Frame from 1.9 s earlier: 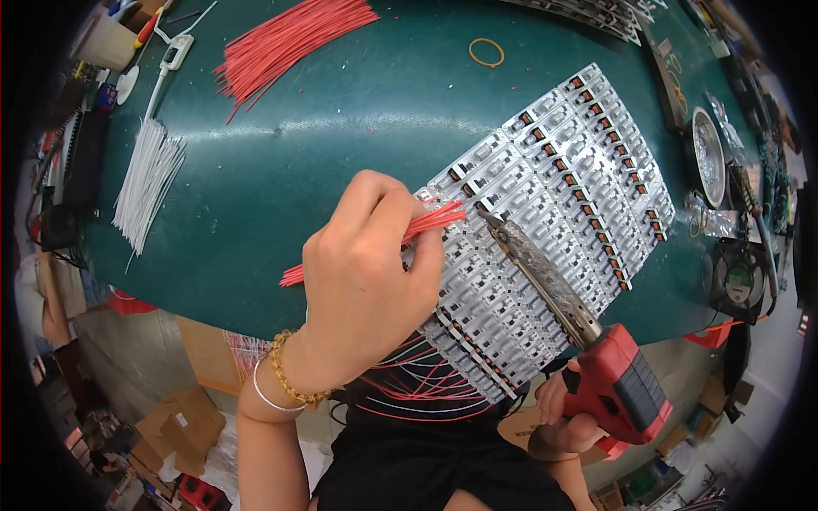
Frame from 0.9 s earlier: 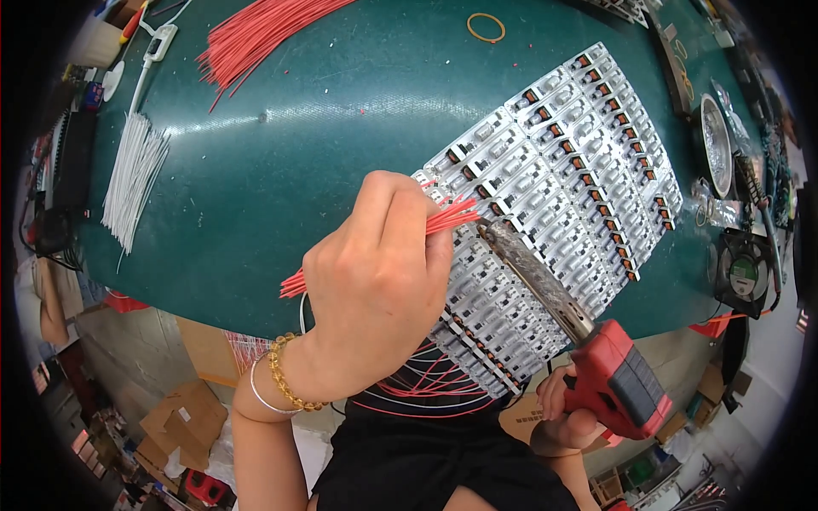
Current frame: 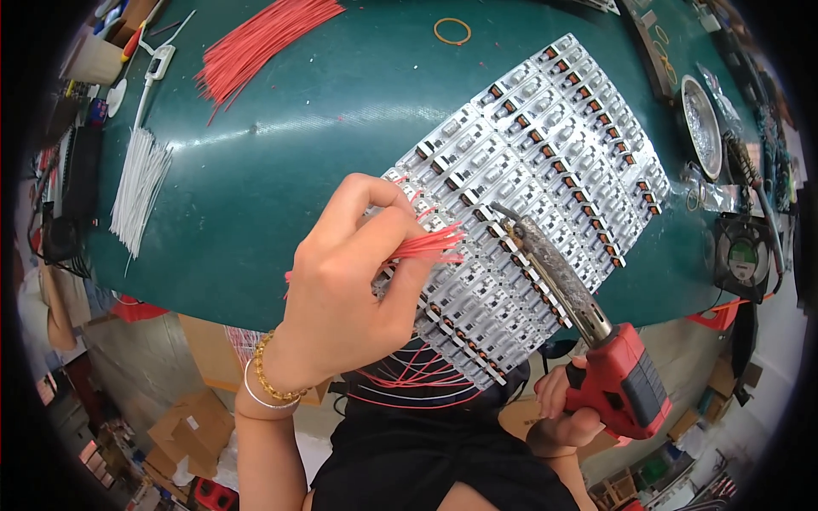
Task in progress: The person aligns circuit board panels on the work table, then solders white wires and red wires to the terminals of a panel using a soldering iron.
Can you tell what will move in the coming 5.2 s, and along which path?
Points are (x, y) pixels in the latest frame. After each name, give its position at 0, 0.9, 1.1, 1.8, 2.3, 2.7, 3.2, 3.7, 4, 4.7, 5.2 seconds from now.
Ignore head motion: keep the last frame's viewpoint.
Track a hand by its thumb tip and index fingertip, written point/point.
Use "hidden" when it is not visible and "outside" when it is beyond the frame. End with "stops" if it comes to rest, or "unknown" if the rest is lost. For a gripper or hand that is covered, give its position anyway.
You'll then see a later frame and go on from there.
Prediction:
red and black soldering gun: (606, 347) (591, 359) (589, 354) (583, 362) (587, 365) (603, 370) (587, 380) (584, 383) (585, 378) (586, 381) (575, 387)
small bunch of red wires: (383, 255) (375, 257) (378, 256) (388, 270) (387, 270) (317, 253) (403, 283) (399, 282) (399, 284) (418, 297) (415, 300)
left hand: (417, 252)/(412, 239) (424, 243)/(413, 233) (425, 242)/(417, 233) (433, 250)/(427, 244) (434, 252)/(428, 242) (344, 252)/(334, 239) (454, 258)/(438, 261) (455, 258)/(439, 261) (452, 261)/(439, 264) (455, 278)/(454, 270) (455, 276)/(451, 269)
right hand: (588, 431)/(573, 343) (565, 412)/(558, 410) (542, 395)/(541, 396) (535, 403)/(538, 400) (540, 401)/(539, 402) (587, 443)/(569, 363) (564, 439)/(556, 399) (542, 430)/(544, 422) (548, 427)/(547, 425) (546, 430)/(548, 425) (529, 441)/(534, 418)

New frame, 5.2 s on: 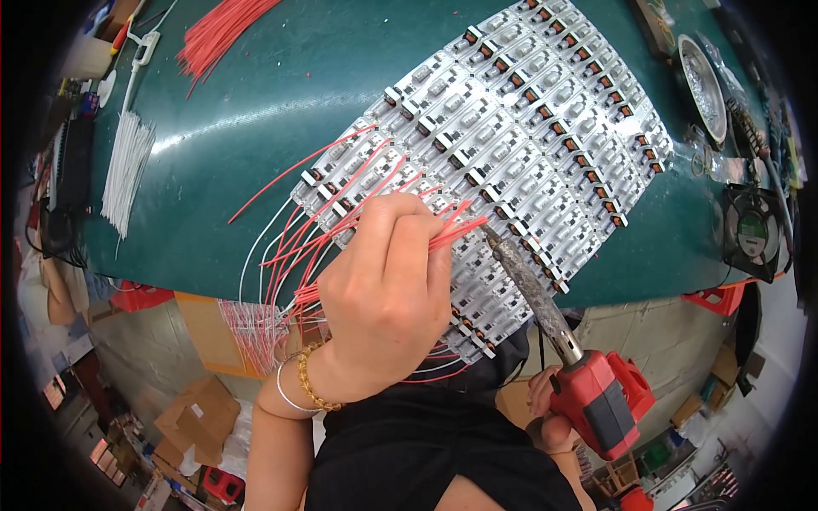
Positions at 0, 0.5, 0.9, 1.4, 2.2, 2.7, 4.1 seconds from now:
red and black soldering gun: (578, 367) (608, 375) (582, 368) (584, 380) (584, 386) (607, 384) (597, 403)
small bunch of red wires: (394, 259) (408, 270) (408, 271) (407, 272) (418, 277) (440, 305) (447, 307)
left hand: (439, 234)/(433, 223) (458, 248)/(453, 244) (454, 248)/(446, 248) (454, 248)/(450, 248) (465, 262)/(461, 260) (477, 283)/(479, 281) (488, 291)/(487, 292)
right hand: (526, 425)/(534, 400) (586, 447)/(577, 362) (534, 445)/(545, 403) (526, 441)/(538, 414) (526, 441)/(543, 410) (579, 451)/(569, 395) (550, 444)/(552, 422)

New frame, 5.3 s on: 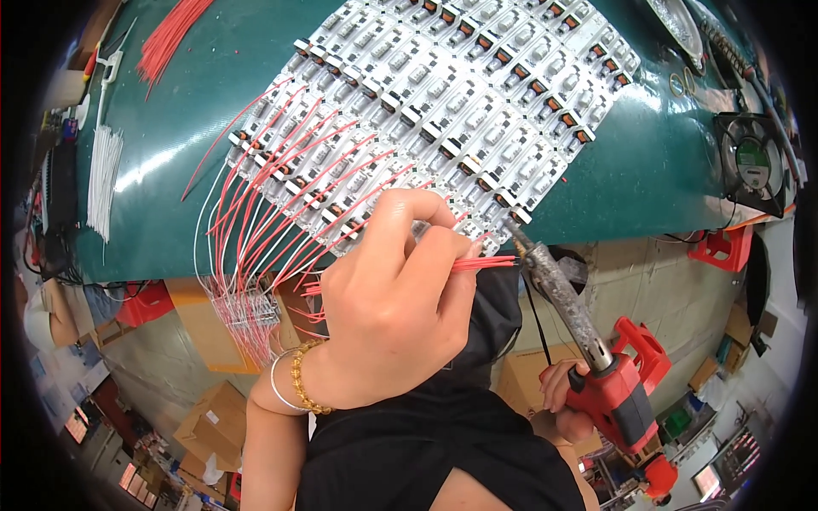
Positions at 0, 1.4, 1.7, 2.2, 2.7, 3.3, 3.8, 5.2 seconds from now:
red and black soldering gun: (605, 370) (614, 373) (611, 374) (580, 374) (599, 373) (732, 104) (768, 155) (571, 151)
small bunch of red wires: (415, 275) (405, 257) (422, 273) (422, 277) (419, 276) (177, 71) stops
small bunch of white wires: hidden hidden hidden hidden hidden hidden (103, 172) (241, 139)
left hand: (457, 252)/(455, 249) (434, 253)/(428, 244) (472, 251)/(466, 251) (473, 255)/(467, 258) (474, 252)/(465, 256) (155, 93)/(151, 77) (120, 186)/(115, 166) (275, 99)/(263, 109)
right hand: (575, 445)/(560, 401) (588, 446)/(580, 364) (582, 448)/(578, 365) (547, 401)/(557, 393) (566, 432)/(557, 405) (719, 126)/(704, 147) (748, 181)/(731, 216) (566, 306)/(550, 220)

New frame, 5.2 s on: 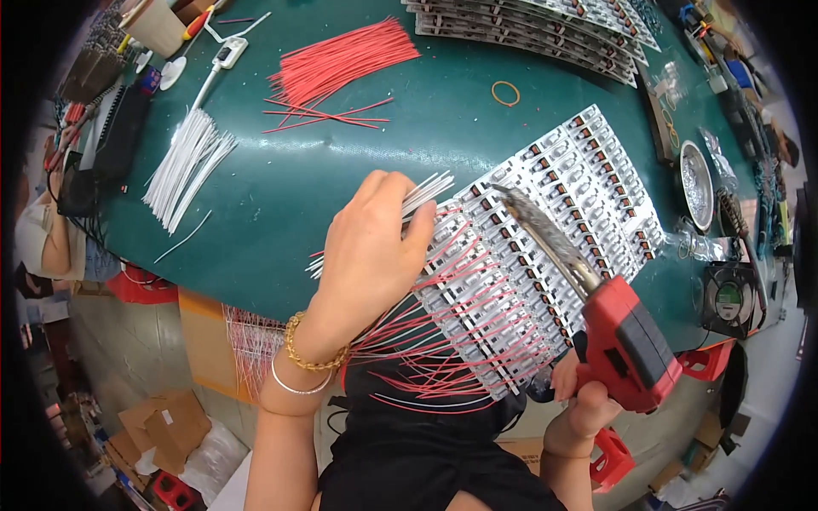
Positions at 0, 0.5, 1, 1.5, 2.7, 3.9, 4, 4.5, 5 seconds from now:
red and black soldering gun: (608, 307) (596, 307) (596, 305) (604, 314) (604, 333) (590, 352) (588, 360) (602, 356) (589, 364)
small bunch of white wires: (381, 225) (381, 231) (381, 231) hidden (393, 238) (401, 262) (402, 262) (403, 260) (411, 275)
right hand: (594, 394)/(581, 342) (564, 373)/(569, 343) (571, 390)/(577, 337) (576, 397)/(586, 334) (586, 412)/(583, 351) (556, 393)/(563, 400) (555, 398)/(555, 404) (567, 401)/(569, 380) (564, 419)/(561, 416)

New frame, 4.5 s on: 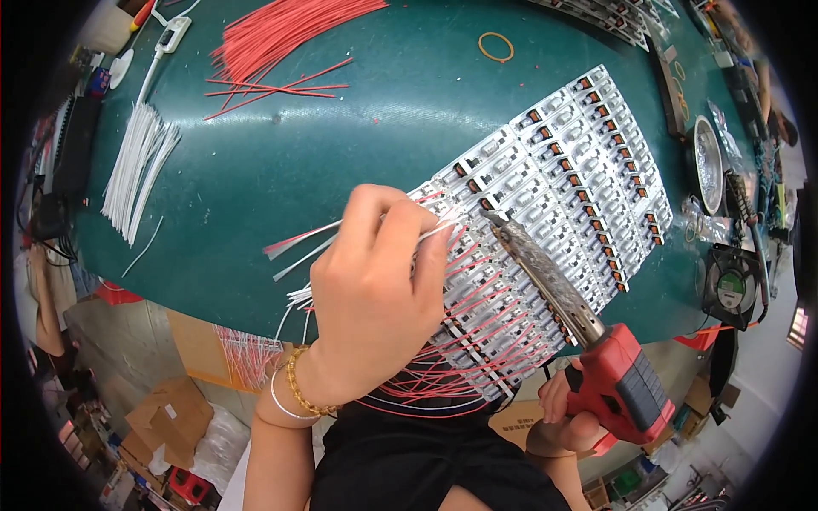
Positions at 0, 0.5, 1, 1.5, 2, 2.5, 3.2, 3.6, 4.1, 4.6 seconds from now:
red and black soldering gun: (605, 349) (590, 356) (593, 365) (592, 381) (584, 384) (599, 386) (586, 388) (592, 377) (584, 387) (585, 394)
small bunch of white wires: (380, 257) (391, 272) (390, 273) (405, 285) (404, 288) (412, 298) (416, 295) (416, 294) (431, 307) (433, 309)
left hand: (436, 238)/(425, 237) (446, 249)/(437, 253) (448, 250)/(435, 251) (459, 262)/(451, 261) (457, 266)/(453, 262) (457, 279)/(458, 271) (465, 276)/(464, 273) (439, 274)/(456, 262) (473, 289)/(479, 286) (474, 290)/(479, 291)
right hand: (566, 398)/(568, 370) (563, 416)/(558, 407) (577, 441)/(560, 418) (587, 450)/(573, 373) (551, 453)/(554, 377) (581, 454)/(578, 376) (547, 426)/(542, 422) (573, 440)/(553, 404) (560, 444)/(551, 396) (531, 432)/(539, 426)

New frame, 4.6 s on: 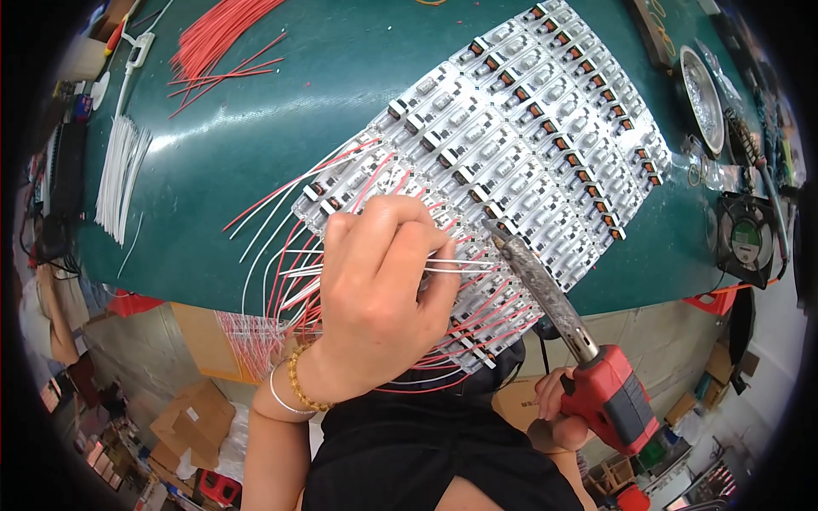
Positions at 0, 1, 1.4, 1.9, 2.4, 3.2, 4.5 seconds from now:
red and black soldering gun: (592, 364) (599, 366) (579, 370) (594, 366) (598, 381) (578, 379) (600, 391)
small bunch of white wires: (387, 271) (390, 275) (391, 274) (388, 277) (396, 293) (401, 287) (404, 309)
left hand: (435, 248)/(435, 246) (427, 264)/(446, 249) (437, 260)/(451, 251) (434, 264)/(449, 255) (453, 282)/(460, 277) (462, 268)/(463, 270) (474, 299)/(471, 296)
right hand: (534, 408)/(543, 401) (586, 441)/(566, 355) (531, 420)/(542, 407) (559, 435)/(549, 415) (578, 453)/(566, 389) (523, 439)/(539, 414) (582, 453)/(555, 426)

